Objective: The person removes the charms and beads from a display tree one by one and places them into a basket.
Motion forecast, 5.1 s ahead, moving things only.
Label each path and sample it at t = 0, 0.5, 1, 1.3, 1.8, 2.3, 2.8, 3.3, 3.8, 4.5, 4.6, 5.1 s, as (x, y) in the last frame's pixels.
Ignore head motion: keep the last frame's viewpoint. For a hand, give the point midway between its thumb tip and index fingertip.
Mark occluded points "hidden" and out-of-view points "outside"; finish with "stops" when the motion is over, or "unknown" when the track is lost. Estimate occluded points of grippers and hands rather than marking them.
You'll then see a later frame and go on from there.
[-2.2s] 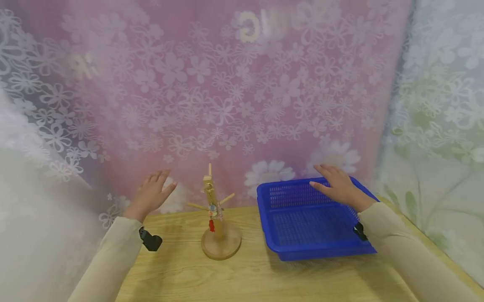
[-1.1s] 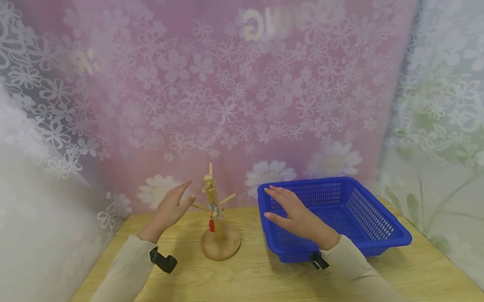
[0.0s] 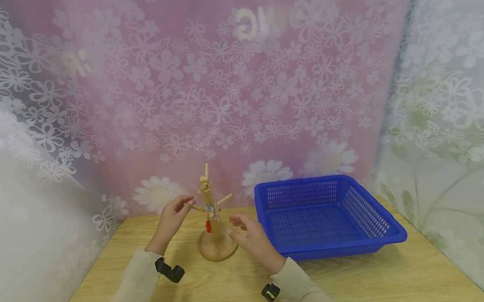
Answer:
pink bead bracelet: (219, 216) (219, 216) (219, 216) (218, 214) (218, 213) (218, 212) (229, 205) (246, 194) (263, 189) (278, 188) (280, 189) (285, 198)
right hand: (233, 223) (228, 225) (224, 221) (221, 219) (221, 218) (223, 211) (232, 200) (248, 189) (266, 181) (284, 181) (285, 183) (291, 192)

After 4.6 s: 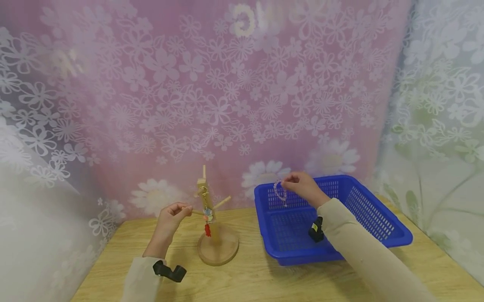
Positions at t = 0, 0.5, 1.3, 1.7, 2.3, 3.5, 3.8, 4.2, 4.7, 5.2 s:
pink bead bracelet: (281, 192) (286, 202) (297, 215) (298, 220) (292, 231) stops
right hand: (286, 184) (292, 194) (304, 207) (304, 212) (303, 202) (263, 200) (252, 206) (237, 214) (225, 221) (220, 223)

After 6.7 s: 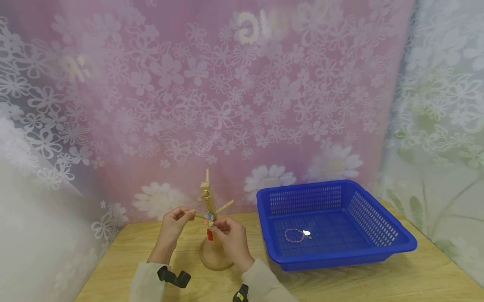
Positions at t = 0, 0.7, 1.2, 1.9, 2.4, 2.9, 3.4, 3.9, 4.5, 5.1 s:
pastel cartoon keychain: (209, 216) (207, 218) (206, 217) (207, 213) (211, 210) (215, 206) (218, 204) (235, 202) (270, 197) (292, 190)
right hand: (217, 226) (216, 227) (215, 226) (216, 222) (221, 218) (226, 214) (228, 211) (245, 209) (280, 203) (303, 195)

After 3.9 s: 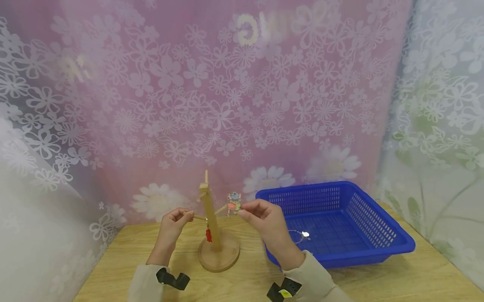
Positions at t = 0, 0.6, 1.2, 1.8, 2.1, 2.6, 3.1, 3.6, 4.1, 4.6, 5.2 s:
pastel cartoon keychain: (234, 203) (270, 198) (292, 191) (306, 190) (310, 193) (313, 201) (311, 209) (311, 218) (313, 226) (317, 230) (317, 230)
left hand: (200, 213) (199, 213) (199, 213) (199, 213) (199, 213) (198, 216) (199, 219) (199, 222) (203, 226) (192, 215) (193, 197)
right hand: (244, 210) (279, 204) (301, 196) (318, 193) (322, 196) (324, 203) (321, 207) (321, 214) (322, 219) (314, 209) (294, 206)

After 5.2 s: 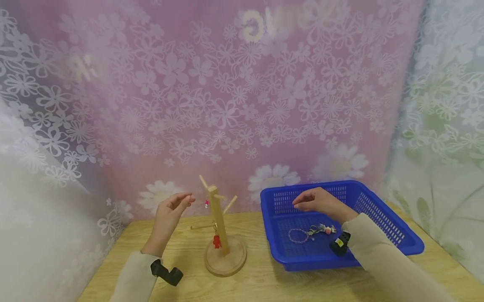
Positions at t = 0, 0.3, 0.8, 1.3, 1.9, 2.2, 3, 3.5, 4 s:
left hand: (198, 195) (198, 186) (201, 178) (204, 176) (212, 176) (212, 177) (209, 181) stops
right hand: (299, 205) (285, 208) (266, 216) (253, 229) (243, 240) (241, 245) (236, 255) (234, 249) (235, 240)

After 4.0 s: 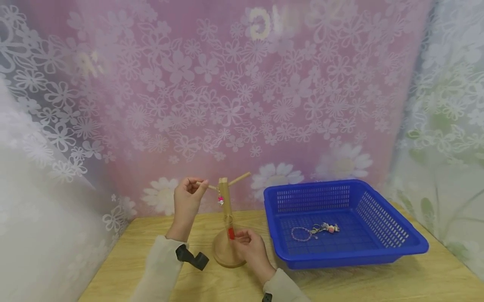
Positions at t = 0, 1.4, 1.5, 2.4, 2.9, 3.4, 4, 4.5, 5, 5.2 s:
red figure keychain: (231, 233) (236, 230) (236, 230) (235, 234) (235, 234) (236, 234) (239, 234) (244, 238) (264, 233) (275, 230)
right hand: (238, 238) (238, 233) (239, 233) (238, 236) (237, 237) (239, 238) (242, 238) (246, 239) (267, 234) (277, 232)

